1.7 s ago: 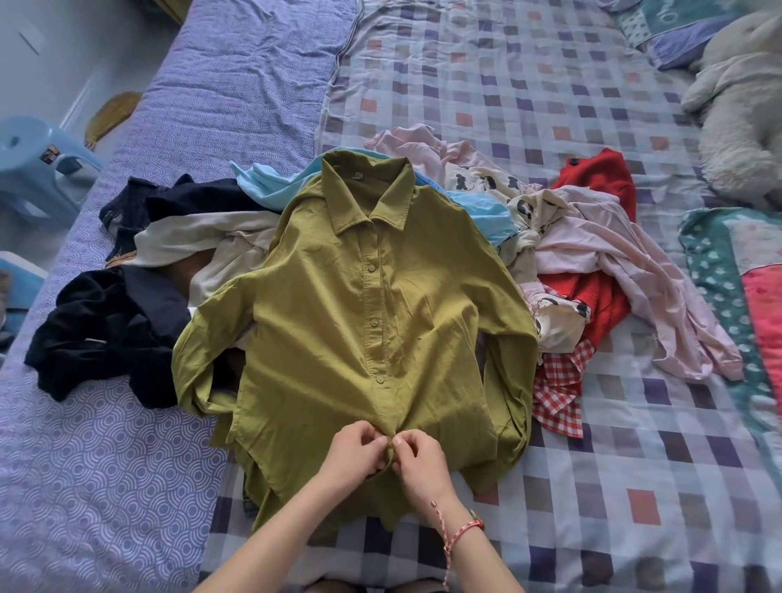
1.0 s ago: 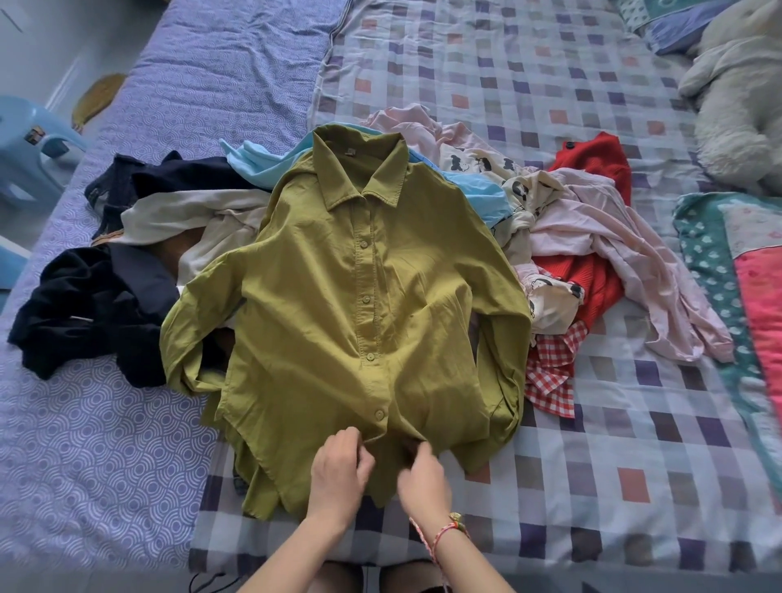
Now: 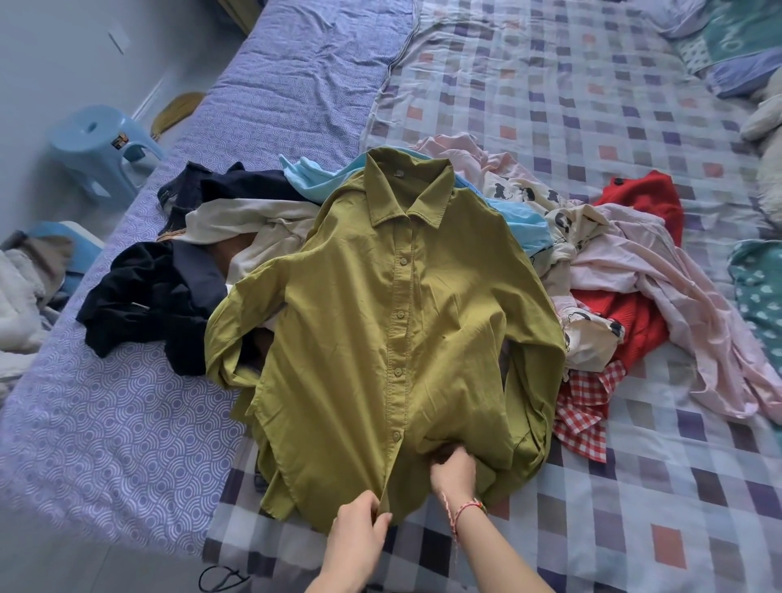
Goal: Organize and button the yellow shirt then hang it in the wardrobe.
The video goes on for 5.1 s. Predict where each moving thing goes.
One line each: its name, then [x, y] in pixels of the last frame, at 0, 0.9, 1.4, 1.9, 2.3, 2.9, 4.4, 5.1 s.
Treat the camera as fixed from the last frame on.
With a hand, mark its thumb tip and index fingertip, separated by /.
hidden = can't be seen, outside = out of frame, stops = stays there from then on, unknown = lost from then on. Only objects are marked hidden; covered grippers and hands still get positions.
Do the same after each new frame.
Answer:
left hand: [388, 505]/[375, 519] [390, 506]/[377, 512] [392, 507]/[390, 510] [391, 512]/[397, 510] [392, 512]/[400, 524] [394, 506]/[385, 513] [393, 495]/[396, 501] [387, 492]/[393, 497]
right hand: [433, 462]/[440, 458] [420, 476]/[420, 471] [401, 515]/[407, 524] [402, 514]/[405, 521] [402, 521]/[408, 526] [388, 494]/[391, 514] [396, 495]/[390, 505] [405, 491]/[399, 512]

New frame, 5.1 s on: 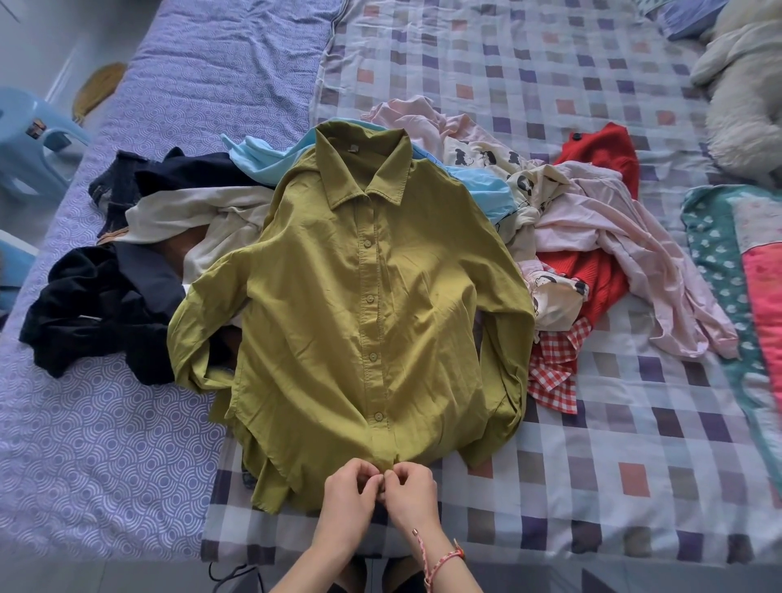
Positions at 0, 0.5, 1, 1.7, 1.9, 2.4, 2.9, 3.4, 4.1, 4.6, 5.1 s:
olive-yellow button shirt: [369, 314] [370, 316] [365, 319] [367, 319] [366, 320] [366, 301] [368, 240] [379, 244] outside hidden hidden
left hand: [374, 475]/[380, 481] [369, 477]/[373, 479] [360, 379]/[363, 390] [349, 380]/[363, 395] [353, 421]/[353, 432] [343, 192]/[345, 210] [329, 137]/[311, 142] [371, 75]/[380, 56] outside unknown
right hand: [391, 471]/[387, 493] [366, 477]/[378, 489] [379, 454]/[352, 431] [363, 415]/[368, 413] [377, 461]/[368, 461] [397, 266]/[396, 270] [388, 143]/[411, 131] [396, 152]/[408, 152] unknown

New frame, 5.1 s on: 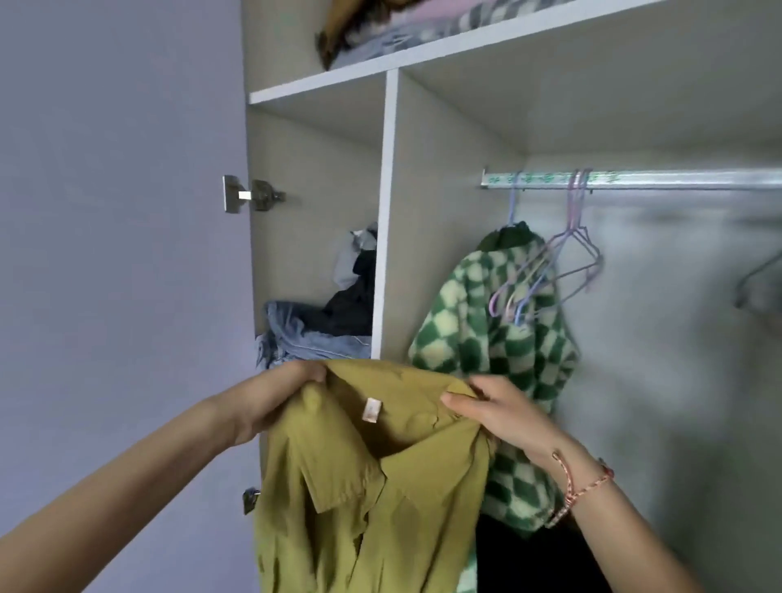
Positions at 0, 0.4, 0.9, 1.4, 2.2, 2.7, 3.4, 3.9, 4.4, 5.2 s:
olive-yellow button shirt: [373, 483] [438, 443] [464, 412] [455, 421] [393, 521] [321, 557] [211, 563] [217, 565] [188, 572] [205, 591]
light blue wire hanger: [560, 271] [560, 271] [572, 255] [628, 269] [604, 548] [476, 530] [257, 549] [251, 492] [247, 445] [214, 474]
left hand: [339, 378]/[343, 389] [430, 327]/[436, 345] [465, 335]/[466, 348] [446, 333]/[443, 347] [401, 388]/[395, 395] [331, 409]/[309, 434] [308, 451]/[311, 470] [282, 419]/[234, 444] [243, 380]/[227, 438] [182, 454]/[171, 475]
right hand: [443, 395]/[450, 413] [527, 320]/[525, 328] [564, 277]/[560, 276] [641, 281]/[631, 284] [601, 489]/[644, 565] [522, 456]/[535, 517] [293, 469]/[304, 470] [308, 426]/[327, 414] [258, 494]/[276, 483] [306, 514]/[304, 479]

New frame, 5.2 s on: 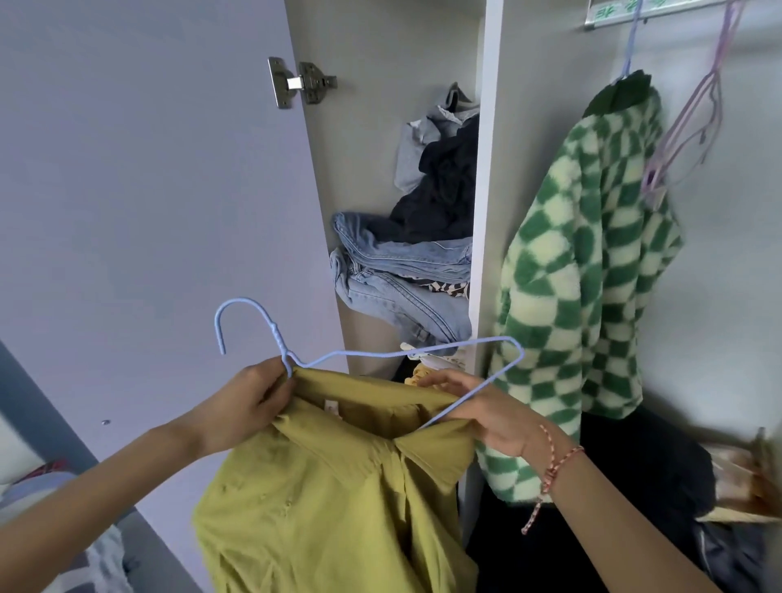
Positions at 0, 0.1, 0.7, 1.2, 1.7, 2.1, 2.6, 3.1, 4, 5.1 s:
olive-yellow button shirt: [342, 489] [356, 490] [377, 485] [432, 497] [503, 512] [525, 536] [476, 552] [451, 570] outside outside
light blue wire hanger: [342, 391] [349, 393] [362, 388] [436, 416] [474, 446] [484, 498] [495, 494] [420, 544] [483, 583] outside
left hand: [293, 376]/[291, 395] [287, 381]/[278, 398] [304, 392]/[314, 367] [451, 373]/[459, 372] [496, 361]/[504, 383] [510, 388]/[486, 441] [514, 463]/[483, 502] [504, 505]/[468, 526] [483, 569]/[460, 583] [488, 525]/[479, 559]
right hand: [427, 420]/[416, 389] [431, 433]/[415, 393] [445, 350]/[435, 381] [448, 391]/[449, 422] [511, 395]/[510, 429] [521, 451]/[503, 427] [527, 476]/[510, 449] [507, 486]/[486, 479] [499, 572]/[492, 558] [504, 504]/[502, 517]

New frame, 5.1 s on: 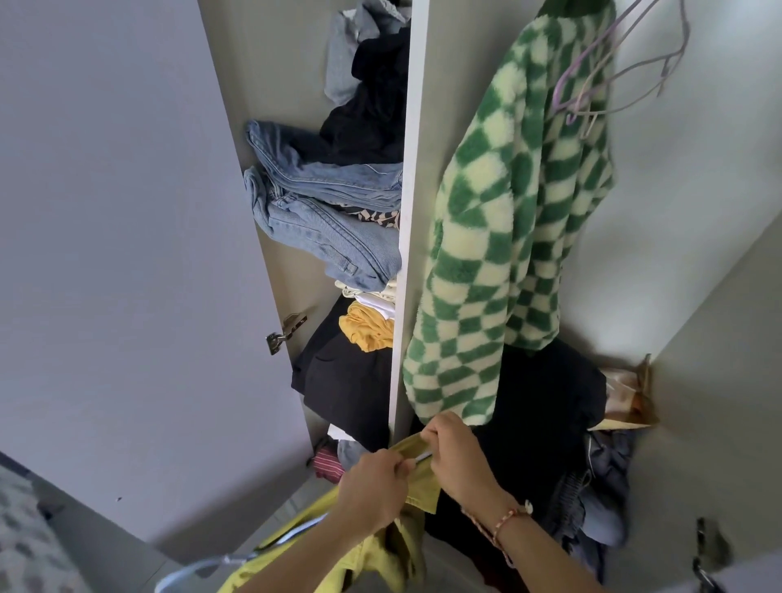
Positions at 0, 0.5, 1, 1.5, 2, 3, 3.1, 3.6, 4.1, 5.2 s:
olive-yellow button shirt: [367, 544] [349, 553] [379, 484] [335, 474] [363, 471] [415, 458] [415, 450] [366, 460] [309, 475] [338, 467]
light blue wire hanger: [299, 532] [311, 508] [329, 423] [368, 386] [399, 387] [461, 388] [468, 380] [441, 419] [374, 443] [413, 404]
left hand: [409, 452]/[398, 483] [413, 467]/[409, 494] [278, 513]/[246, 458] [318, 389]/[328, 395] [272, 419]/[257, 387] [343, 408]/[306, 401] [346, 417]/[319, 422] [265, 359]/[276, 358] [282, 321]/[305, 333] [217, 341]/[228, 350]
right hand: [425, 432]/[422, 444] [423, 446]/[430, 472] [492, 333]/[493, 372] [418, 378]/[417, 361] [388, 306]/[390, 355] [485, 307]/[470, 356] [493, 301]/[475, 351] [455, 346]/[442, 392] [382, 395]/[376, 430] [409, 361]/[415, 395]

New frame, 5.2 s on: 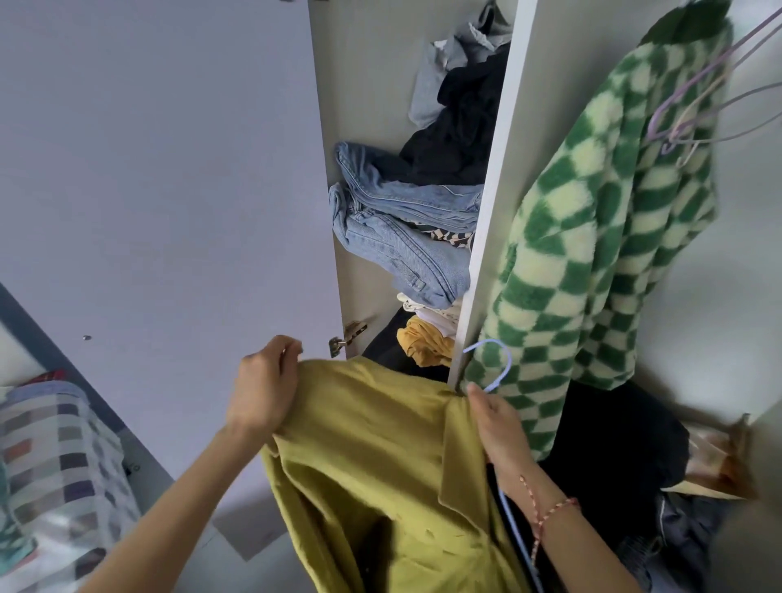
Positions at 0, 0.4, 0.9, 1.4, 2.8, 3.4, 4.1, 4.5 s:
olive-yellow button shirt: [391, 477] [416, 471] [295, 481] [236, 392] [266, 417] [342, 381] [419, 362] [424, 359]
light blue wire hanger: [470, 428] [488, 415] [459, 467] [519, 424] [388, 416] [401, 358] [468, 340] [479, 339]
left hand: [295, 340]/[302, 349] [329, 402]/[306, 429] [286, 311]/[271, 348] [196, 222]/[173, 243] [207, 261]/[197, 292] [280, 390]/[279, 382] [376, 364]/[384, 367] [434, 389]/[431, 394]
right hand: [470, 383]/[473, 418] [497, 367]/[503, 398] [496, 413]/[496, 460] [545, 372]/[531, 411] [381, 362]/[370, 365] [377, 342]/[384, 336] [453, 319]/[446, 311] [457, 315]/[451, 315]

